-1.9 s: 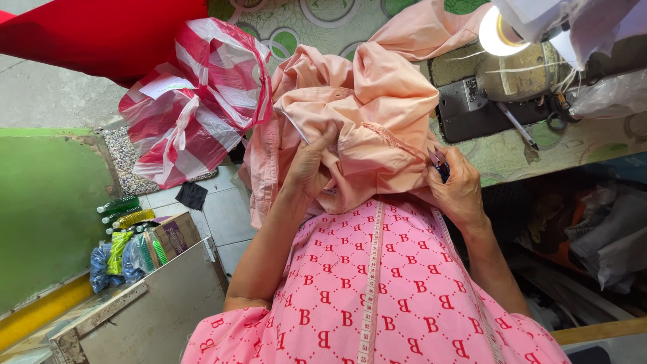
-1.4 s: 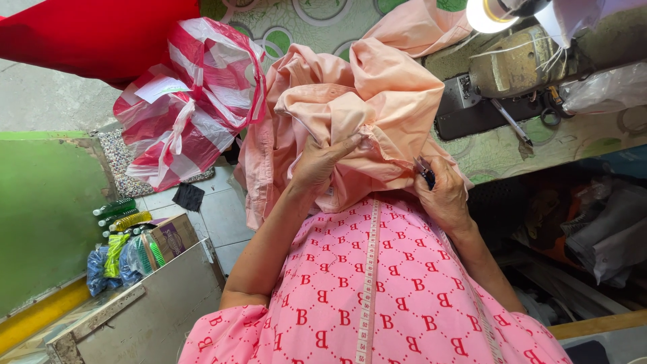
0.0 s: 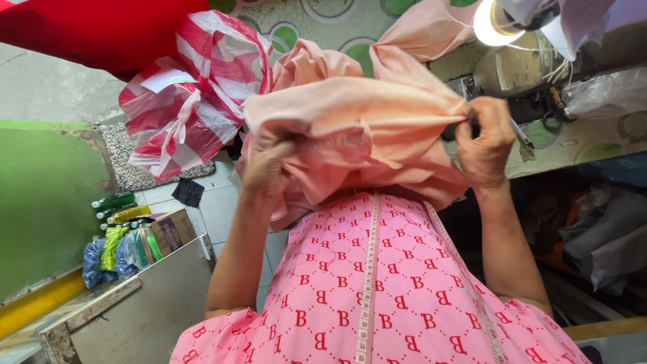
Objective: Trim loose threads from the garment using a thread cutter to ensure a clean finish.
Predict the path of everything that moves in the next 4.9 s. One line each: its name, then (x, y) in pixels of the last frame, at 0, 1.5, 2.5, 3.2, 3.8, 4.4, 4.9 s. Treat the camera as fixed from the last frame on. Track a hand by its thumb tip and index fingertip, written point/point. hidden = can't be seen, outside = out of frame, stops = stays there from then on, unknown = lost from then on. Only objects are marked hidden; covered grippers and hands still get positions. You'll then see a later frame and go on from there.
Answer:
peach collared shirt: (354, 121) (348, 115) (336, 110) (338, 112) (343, 113) (348, 115) (350, 112)
blue-handled thread cutter: (473, 123) (395, 176) (382, 151) (400, 156) (415, 146) (416, 144) (407, 152)
left hand: (303, 140)/(293, 120) (376, 146)/(367, 135) (374, 138)/(367, 126) (377, 149)/(372, 130) (388, 148)/(383, 133) (392, 155)/(387, 135) (393, 158)/(387, 143)
right hand: (466, 109)/(466, 114) (374, 168)/(374, 158) (377, 155)/(379, 151) (374, 156)/(385, 148) (398, 141)/(402, 140) (401, 144)/(400, 143) (402, 151)/(408, 150)

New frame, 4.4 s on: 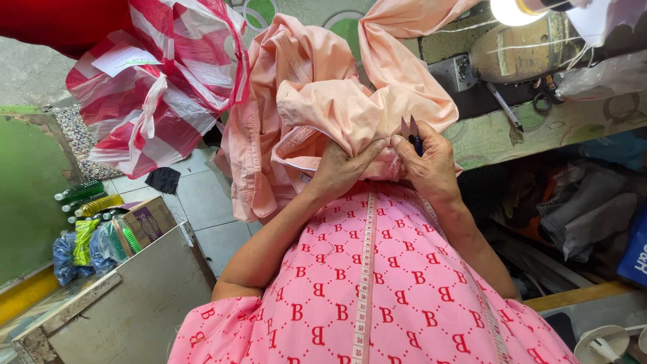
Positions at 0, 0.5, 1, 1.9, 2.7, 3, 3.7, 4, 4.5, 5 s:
blue-handled thread cutter: (412, 138) (405, 148) (404, 145) (419, 149) (432, 137) (438, 129) (428, 125) (429, 138) (409, 136) (408, 136)
left hand: (387, 150)/(381, 128) (387, 150)/(379, 134) (383, 151)/(376, 136) (388, 147)/(384, 134) (400, 139)/(384, 114) (402, 129)/(399, 126) (397, 130)/(388, 114) (393, 135)/(385, 118) (392, 139)/(385, 124) (396, 137)/(390, 122)
right hand: (396, 137)/(396, 137) (399, 147)/(405, 146) (400, 147)/(404, 146) (405, 145)/(410, 137) (411, 137)/(419, 137) (413, 131)/(422, 126) (401, 128)/(411, 124) (414, 132)/(422, 133) (407, 141)/(412, 142) (409, 141)/(412, 142)

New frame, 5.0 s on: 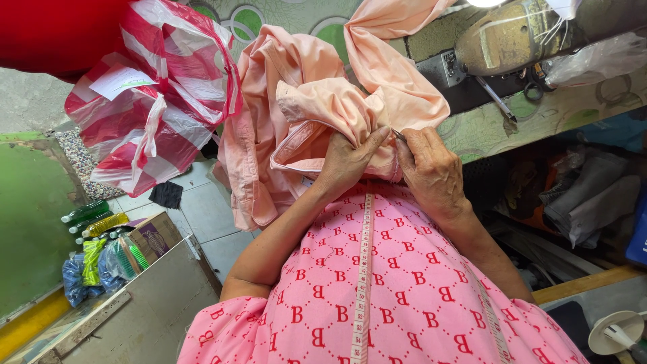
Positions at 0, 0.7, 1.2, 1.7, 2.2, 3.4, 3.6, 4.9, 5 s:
blue-handled thread cutter: (398, 135) (399, 134) (422, 136) (429, 124) (425, 131) (407, 134) (404, 136) (421, 125) (434, 118)
right hand: (399, 140)/(402, 141) (400, 141)/(400, 131) (396, 134)/(408, 128) (406, 129)/(416, 127) (405, 131)/(412, 127) (403, 137)/(408, 137) (400, 141)/(406, 142) (404, 124)/(405, 123) (406, 122)/(411, 118)

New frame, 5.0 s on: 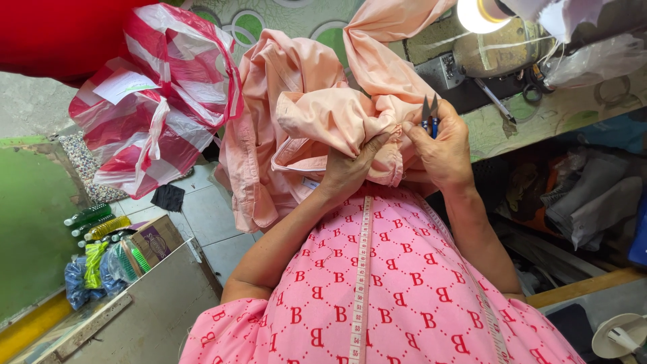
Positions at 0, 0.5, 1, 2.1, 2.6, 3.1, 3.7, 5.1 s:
blue-handled thread cutter: (431, 117) (419, 124) (417, 118) (402, 129) (402, 128) (400, 127) (399, 126) (420, 135)
left hand: (390, 136)/(376, 116) (375, 112)/(365, 103) (395, 122)/(376, 99) (404, 127)/(383, 102) (403, 125)/(383, 102) (403, 128)/(384, 104) (403, 127)/(384, 105) (402, 129)/(388, 111)
right hand: (404, 122)/(408, 118) (401, 129)/(406, 126) (389, 120)/(400, 111) (399, 134)/(403, 132) (399, 132)/(403, 131) (398, 131)/(402, 129) (399, 132)/(400, 125) (403, 124)/(406, 117)

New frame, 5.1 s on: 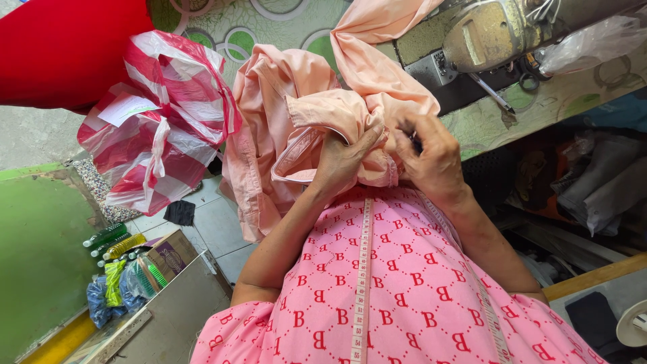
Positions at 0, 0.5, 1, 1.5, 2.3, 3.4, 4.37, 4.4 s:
blue-handled thread cutter: (412, 138) (408, 122) (416, 116) (410, 120) (393, 134) (390, 133) (423, 109) (424, 108)
right hand: (395, 128)/(397, 122) (388, 128)/(395, 122) (386, 131)/(403, 124) (383, 126)/(392, 118) (391, 140)/(399, 144) (393, 136)/(393, 134) (392, 113)/(409, 110) (391, 114)/(407, 110)

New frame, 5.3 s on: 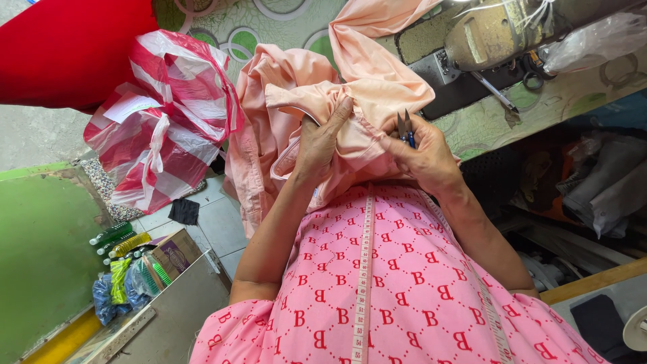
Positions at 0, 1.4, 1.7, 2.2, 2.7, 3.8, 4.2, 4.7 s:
peach collared shirt: (326, 113) (327, 143) (327, 141) (327, 139) (322, 137) (321, 132) (322, 131) (326, 139)
blue-handled thread cutter: (405, 130) (402, 137) (413, 121) (410, 129) (405, 115) (415, 99) stops
left hand: (354, 100)/(341, 87) (359, 126)/(356, 120) (356, 119)/(359, 115) (362, 114)/(356, 117) (361, 111)/(364, 110) (359, 96)/(372, 93) (361, 100)/(371, 93) (367, 88)/(368, 79)
right hand: (381, 140)/(386, 130) (374, 144)/(379, 129) (386, 132)/(389, 126) (378, 139)/(386, 122) (373, 123)/(381, 111) (389, 118)/(394, 106) (393, 123)/(399, 112) (394, 120)/(399, 109)

